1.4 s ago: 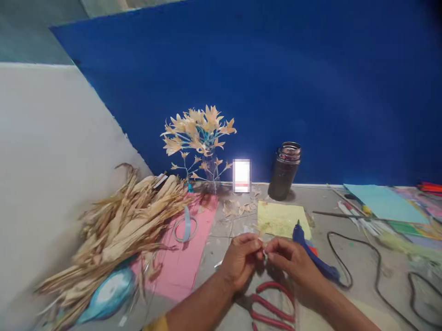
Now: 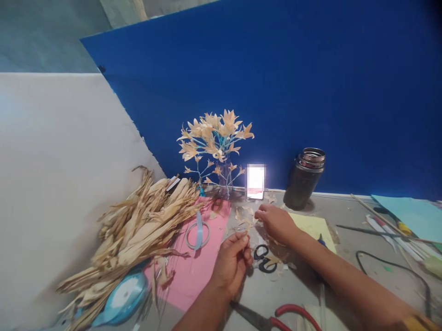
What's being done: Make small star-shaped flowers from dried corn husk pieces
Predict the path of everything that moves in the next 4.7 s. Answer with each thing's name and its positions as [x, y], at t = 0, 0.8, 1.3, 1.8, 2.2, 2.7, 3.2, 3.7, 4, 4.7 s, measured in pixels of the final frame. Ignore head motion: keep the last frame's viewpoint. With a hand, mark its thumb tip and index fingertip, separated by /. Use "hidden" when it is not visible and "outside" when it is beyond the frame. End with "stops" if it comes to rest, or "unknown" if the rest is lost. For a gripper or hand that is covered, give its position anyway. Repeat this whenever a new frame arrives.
small corn husk flower: [247, 234] [242, 231] [239, 229] [240, 229] [238, 228] [255, 237] [275, 249] [278, 252] [274, 247] [265, 229]
left hand: [251, 236]/[246, 240] [245, 235]/[241, 240] [242, 234]/[237, 238] [242, 234]/[237, 240] [242, 235]/[238, 238] [258, 242]/[255, 241] [273, 245]/[268, 246] [272, 248]/[268, 247] [276, 252]/[271, 253] [269, 236]/[262, 237]
right hand: [260, 220]/[257, 220] [254, 217]/[254, 214] [243, 207]/[244, 201] unknown

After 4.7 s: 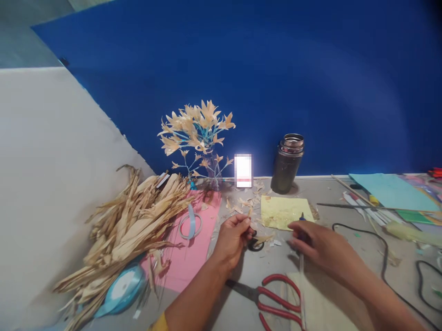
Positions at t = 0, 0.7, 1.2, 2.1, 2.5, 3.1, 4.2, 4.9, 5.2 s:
blue hot glue gun: [303, 223] [310, 242] [321, 230] [309, 233] [310, 233] [311, 234] stops
small corn husk flower: [250, 214] [263, 194] [268, 189] [275, 194] stops
left hand: [253, 220]/[248, 222] [262, 187]/[261, 188] [272, 192]/[267, 196] [275, 198]/[273, 199] stops
right hand: [292, 239]/[288, 232] [322, 252]/[314, 244] [316, 238]/[306, 234] [305, 243]/[304, 245] [307, 243]/[306, 246] stops

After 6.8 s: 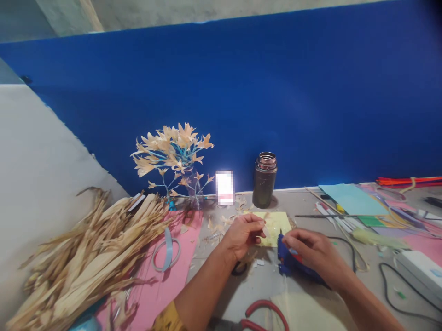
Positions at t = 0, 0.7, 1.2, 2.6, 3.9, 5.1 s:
small corn husk flower: [267, 222] [279, 236] [283, 240] [291, 255] [281, 251] [284, 253]
left hand: [268, 225]/[262, 225] [276, 238]/[274, 237] [276, 239]/[282, 242] [282, 249]/[287, 255] [285, 251]/[278, 253] [283, 251]/[279, 253]
right hand: [284, 238]/[287, 251] [272, 241]/[276, 248] [277, 242]/[285, 250] [287, 247]/[286, 251] [283, 249]/[282, 251] [287, 247]/[288, 258]

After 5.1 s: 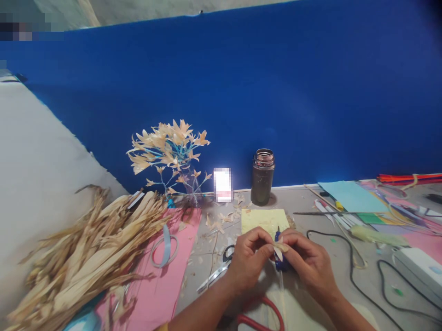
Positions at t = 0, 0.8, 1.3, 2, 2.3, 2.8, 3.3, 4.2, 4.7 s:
small corn husk flower: [279, 249] [267, 237] [192, 231] [253, 269] [256, 268] [258, 269] [257, 273] [261, 275] [262, 275]
left hand: [277, 246]/[274, 249] [272, 235]/[265, 239] [189, 234]/[186, 237] [247, 265]/[250, 272] [251, 270]/[254, 270] [255, 275]/[255, 275] [256, 276]/[252, 276] [258, 278]/[256, 278] [258, 279]/[258, 281]
right hand: [282, 243]/[282, 254] [275, 242]/[270, 242] [262, 261]/[260, 258] [255, 278]/[260, 280] [255, 274]/[257, 278] [257, 280]/[263, 283] [263, 273]/[265, 280] [259, 265]/[262, 273] [257, 265]/[263, 273]

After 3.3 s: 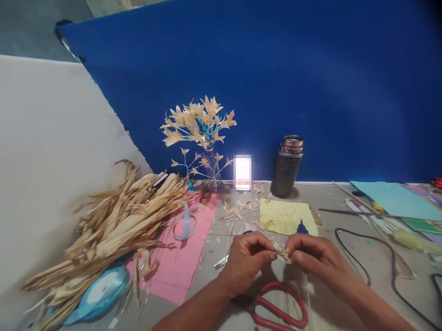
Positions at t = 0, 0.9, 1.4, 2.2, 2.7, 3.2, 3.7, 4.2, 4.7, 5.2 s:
small corn husk flower: [282, 254] [286, 257] [287, 258] [272, 242] [226, 207] [227, 210] [223, 206] [250, 224] [254, 227] [257, 228]
left hand: [281, 256]/[276, 256] [282, 260]/[279, 260] [282, 262]/[282, 264] [271, 246]/[266, 244] [234, 211]/[228, 216] [235, 213]/[228, 216] [230, 211]/[225, 215] [255, 230]/[250, 236] [261, 235]/[250, 235] [265, 237]/[254, 237]
right hand: [290, 253]/[290, 263] [285, 246]/[287, 256] [283, 245]/[287, 257] [282, 241]/[286, 255] [276, 250]/[280, 262] [251, 200]/[252, 194] [240, 195]/[241, 190] [274, 234]/[266, 234] [276, 232]/[270, 231] [269, 236]/[272, 241]

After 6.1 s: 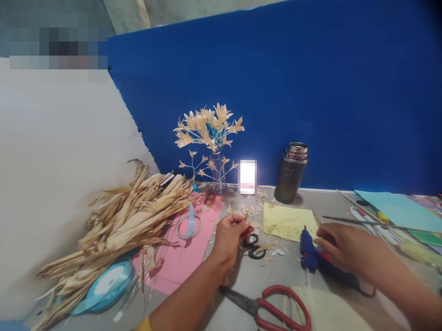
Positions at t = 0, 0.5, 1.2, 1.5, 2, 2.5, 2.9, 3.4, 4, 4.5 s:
blue hot glue gun: [314, 256] [312, 254] [340, 225] [319, 224] [320, 225] [321, 224] [317, 224] [320, 223] [317, 224] [303, 252]
small corn husk flower: [246, 212] [265, 197] [266, 196] [277, 195] [276, 196] [277, 196] [276, 196] [276, 196] [275, 196] [282, 196]
left hand: [255, 220]/[245, 223] [268, 193]/[266, 193] [270, 195]/[268, 198] [282, 202]/[272, 202] [281, 202]/[270, 202] [280, 203]/[270, 202] [280, 203]/[270, 203] [280, 203]/[270, 203] [279, 202]/[270, 202] [286, 205]/[278, 203]
right hand: [314, 241]/[318, 247] [324, 266]/[321, 258] [338, 222]/[323, 228] [316, 225]/[309, 236] [316, 226]/[313, 238] [316, 226]/[314, 239] [313, 228]/[316, 241] [314, 227]/[316, 238] [312, 233]/[312, 236] [312, 255]/[305, 249]

